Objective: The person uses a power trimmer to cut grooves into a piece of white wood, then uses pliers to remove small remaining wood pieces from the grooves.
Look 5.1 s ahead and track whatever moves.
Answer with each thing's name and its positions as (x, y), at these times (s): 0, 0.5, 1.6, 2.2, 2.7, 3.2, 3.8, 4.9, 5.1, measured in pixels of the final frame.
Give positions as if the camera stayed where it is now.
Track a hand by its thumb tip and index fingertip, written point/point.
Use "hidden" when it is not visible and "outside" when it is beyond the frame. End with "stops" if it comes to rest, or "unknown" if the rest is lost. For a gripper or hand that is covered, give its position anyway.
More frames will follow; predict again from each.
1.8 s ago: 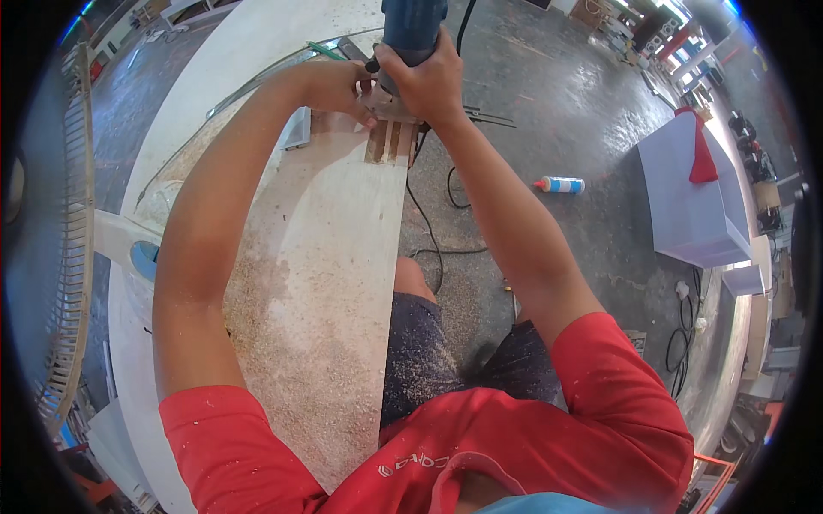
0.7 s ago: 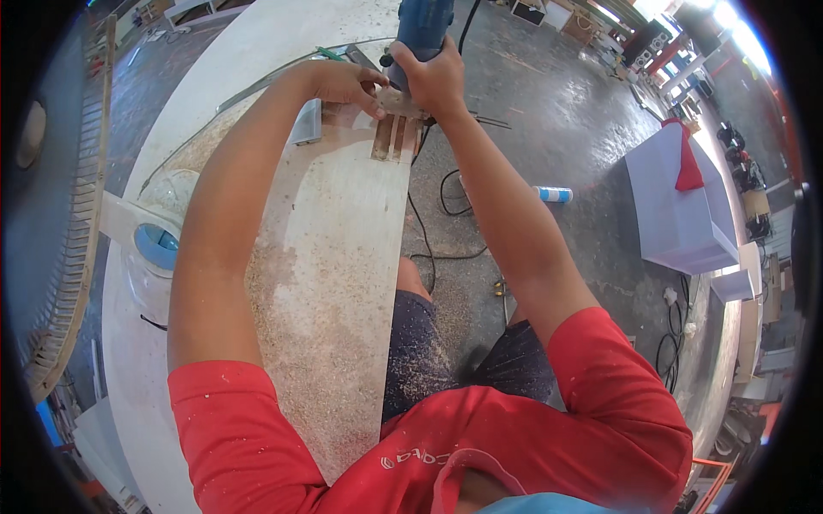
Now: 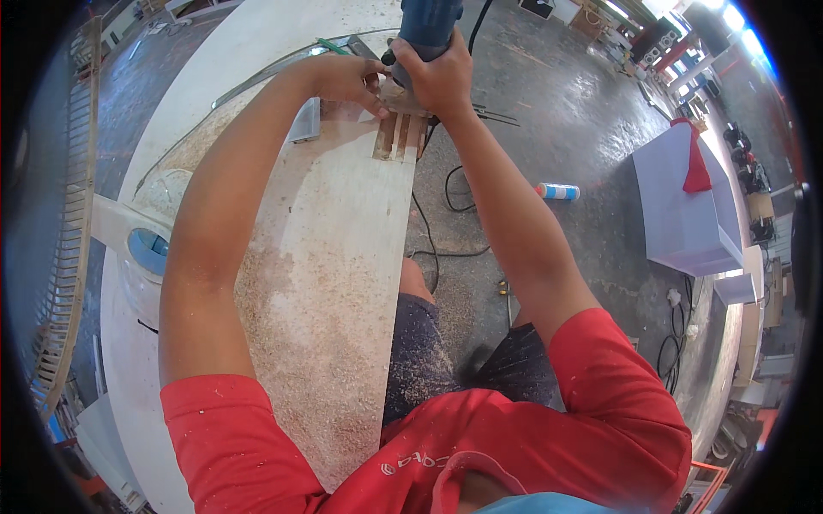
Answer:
blue power trimmer: (423, 37) (422, 33) (416, 77) (411, 76) (409, 81) (412, 86) (409, 92) (411, 90) (412, 74)
left hand: (384, 116)/(368, 89) (381, 117)/(365, 91) (369, 174)/(370, 126) (367, 172)/(367, 124) (363, 169)/(375, 119) (368, 170)/(377, 119) (368, 169)/(372, 121) (368, 170)/(370, 119) (370, 158)/(369, 113)
right hand: (397, 46)/(429, 30) (394, 43)/(422, 30) (379, 94)/(421, 67) (377, 94)/(419, 67) (376, 101)/(417, 73) (375, 108)/(421, 74) (373, 112)/(421, 75) (374, 113)/(421, 71) (379, 84)/(422, 58)

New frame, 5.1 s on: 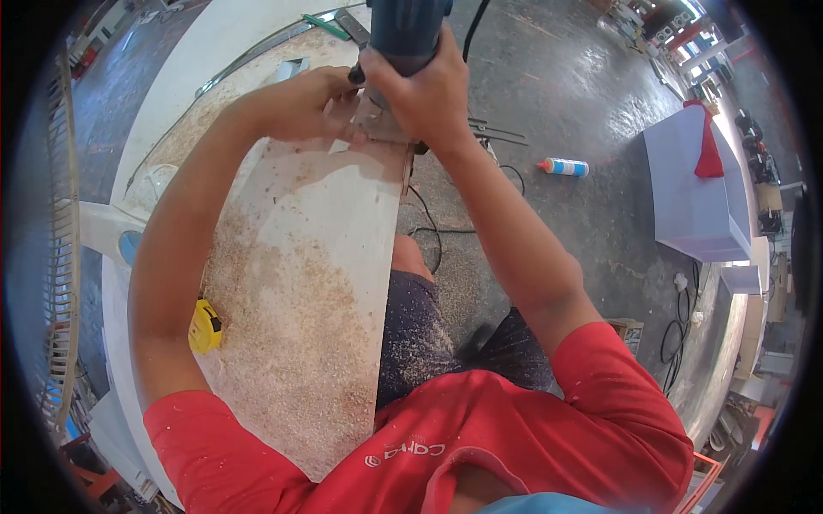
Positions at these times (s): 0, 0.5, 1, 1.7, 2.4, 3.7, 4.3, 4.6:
blue power trimmer: (404, 46) (404, 44) (410, 64) (407, 63) (405, 69) (407, 78) stops
left hand: (361, 138)/(360, 90) (358, 140)/(352, 101) (367, 140)/(349, 99) (360, 152)/(341, 113) (362, 155)/(346, 115) (361, 157)/(361, 108) stops
right hand: (366, 60)/(415, 30) (368, 58)/(417, 29) (366, 83)/(412, 45) (365, 76)/(412, 43) (364, 85)/(413, 52) (362, 100)/(414, 58) stops

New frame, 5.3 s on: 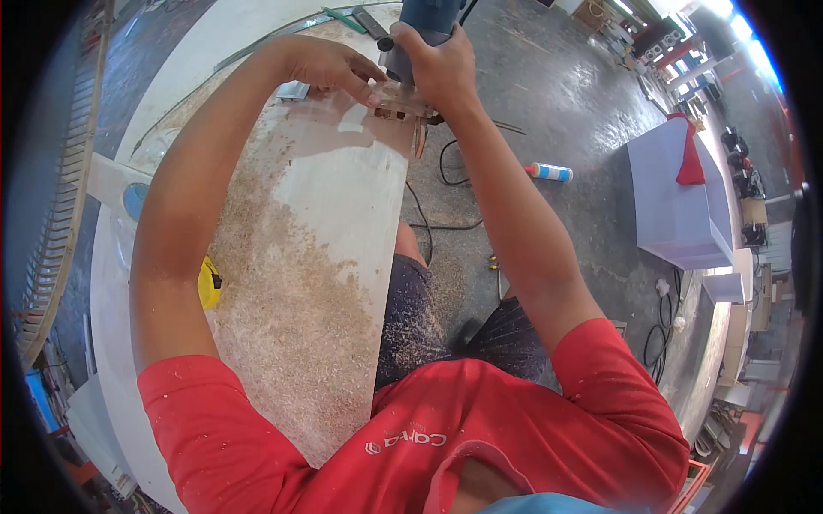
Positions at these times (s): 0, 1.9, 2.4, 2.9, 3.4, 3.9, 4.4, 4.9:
blue power trimmer: (422, 28) (415, 69) (421, 72) (424, 71) (426, 58) (423, 50) (424, 46) (422, 68)
left hand: (373, 109)/(371, 81) (365, 136)/(377, 92) (367, 140)/(372, 94) (363, 138)/(374, 93) (372, 125)/(376, 88) (371, 121)/(373, 92) (372, 124)/(369, 94) (367, 139)/(377, 95)
right hand: (395, 31)/(426, 28) (374, 85)/(424, 54) (379, 86)/(428, 51) (379, 84)/(430, 56) (383, 71)/(427, 41) (393, 42)/(426, 24) (387, 52)/(432, 27) (378, 86)/(426, 53)

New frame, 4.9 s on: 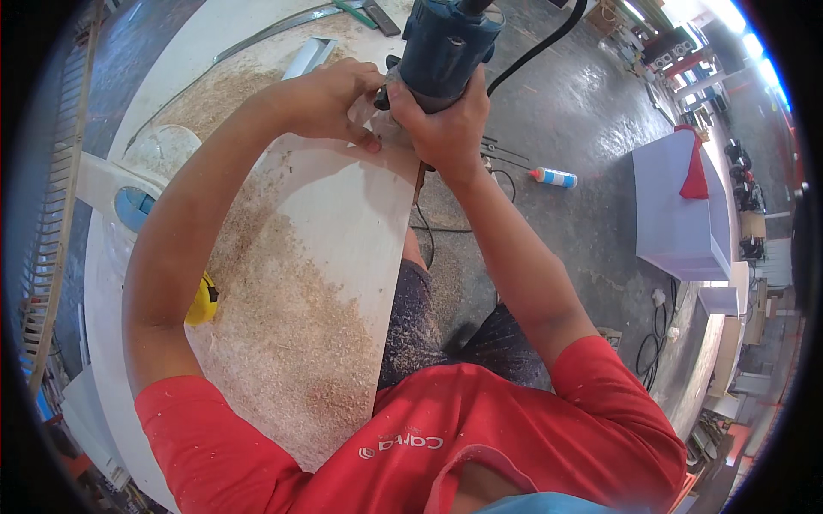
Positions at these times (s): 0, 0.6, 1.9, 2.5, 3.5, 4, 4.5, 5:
blue power trimmer: (436, 72) (442, 30) (440, 22) (447, 11) (441, 22) (443, 10) (446, 24) (442, 28)
left hand: (373, 144)/(385, 97) (388, 107)/(383, 73) (388, 91)/(378, 66) (396, 81)/(378, 65) (387, 91)/(377, 59) (388, 85)/(382, 51) (390, 92)/(386, 53) (389, 94)/(377, 60)
right hand: (389, 90)/(443, 57) (411, 31)/(445, 20) (412, 25)/(451, 11) (417, 18)/(455, 4) (409, 27)/(449, 12) (413, 16)/(446, 6) (413, 29)/(450, 13) (408, 35)/(447, 16)

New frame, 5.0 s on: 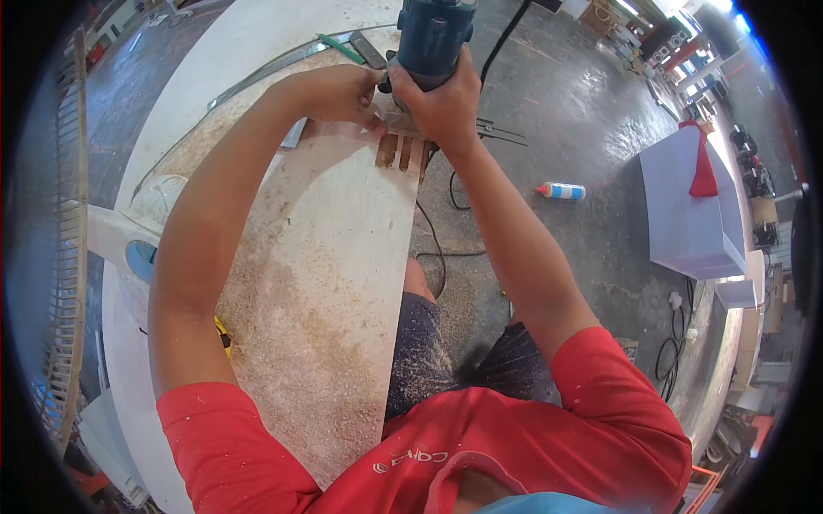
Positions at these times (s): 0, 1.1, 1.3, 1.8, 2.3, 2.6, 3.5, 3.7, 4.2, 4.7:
left hand: (382, 131)/(368, 95) (380, 134)/(373, 93) (379, 137)/(363, 104) (378, 134)/(365, 101) (376, 141)/(358, 106) (372, 150)/(364, 108) (379, 148)/(355, 115) (373, 155)/(347, 120) (370, 153)/(347, 119) (371, 157)/(355, 117)
right hand: (393, 71)/(431, 46) (393, 67)/(430, 41) (391, 67)/(426, 44) (391, 71)/(424, 47) (387, 78)/(428, 50) (385, 87)/(429, 56) (386, 81)/(428, 53) (385, 86)/(430, 58) (385, 80)/(429, 51) (384, 86)/(430, 55)

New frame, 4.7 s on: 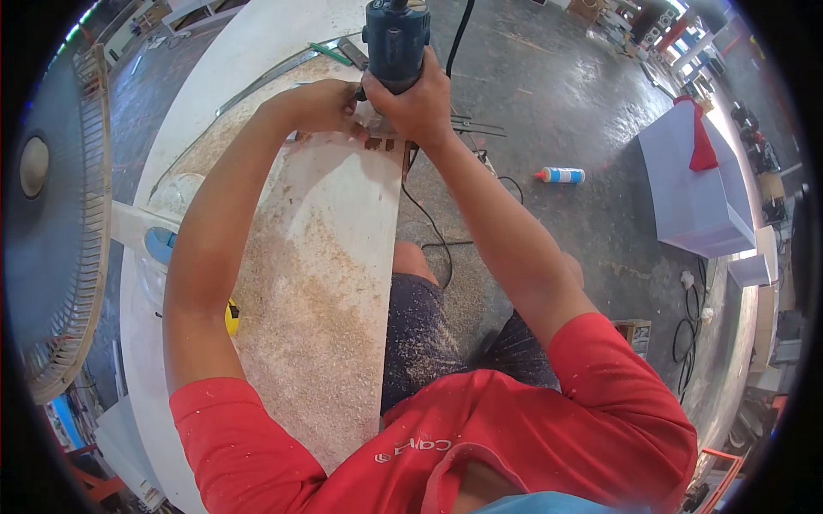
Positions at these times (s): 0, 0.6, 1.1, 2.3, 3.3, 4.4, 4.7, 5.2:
blue power trimmer: (395, 62) (396, 61) (391, 65) (397, 94) (401, 59) (399, 48) (399, 49) (391, 87)
left hand: (363, 145)/(347, 112) (363, 145)/(341, 119) (359, 147)/(350, 112) (358, 177)/(349, 134) (368, 130)/(353, 96) (368, 120)/(353, 86) (367, 124)/(355, 91) (357, 171)/(345, 135)
right hand: (366, 80)/(404, 49) (367, 77)/(405, 50) (362, 85)/(401, 55) (358, 120)/(404, 79) (370, 74)/(411, 43) (369, 64)/(406, 38) (370, 65)/(406, 40) (357, 114)/(396, 80)

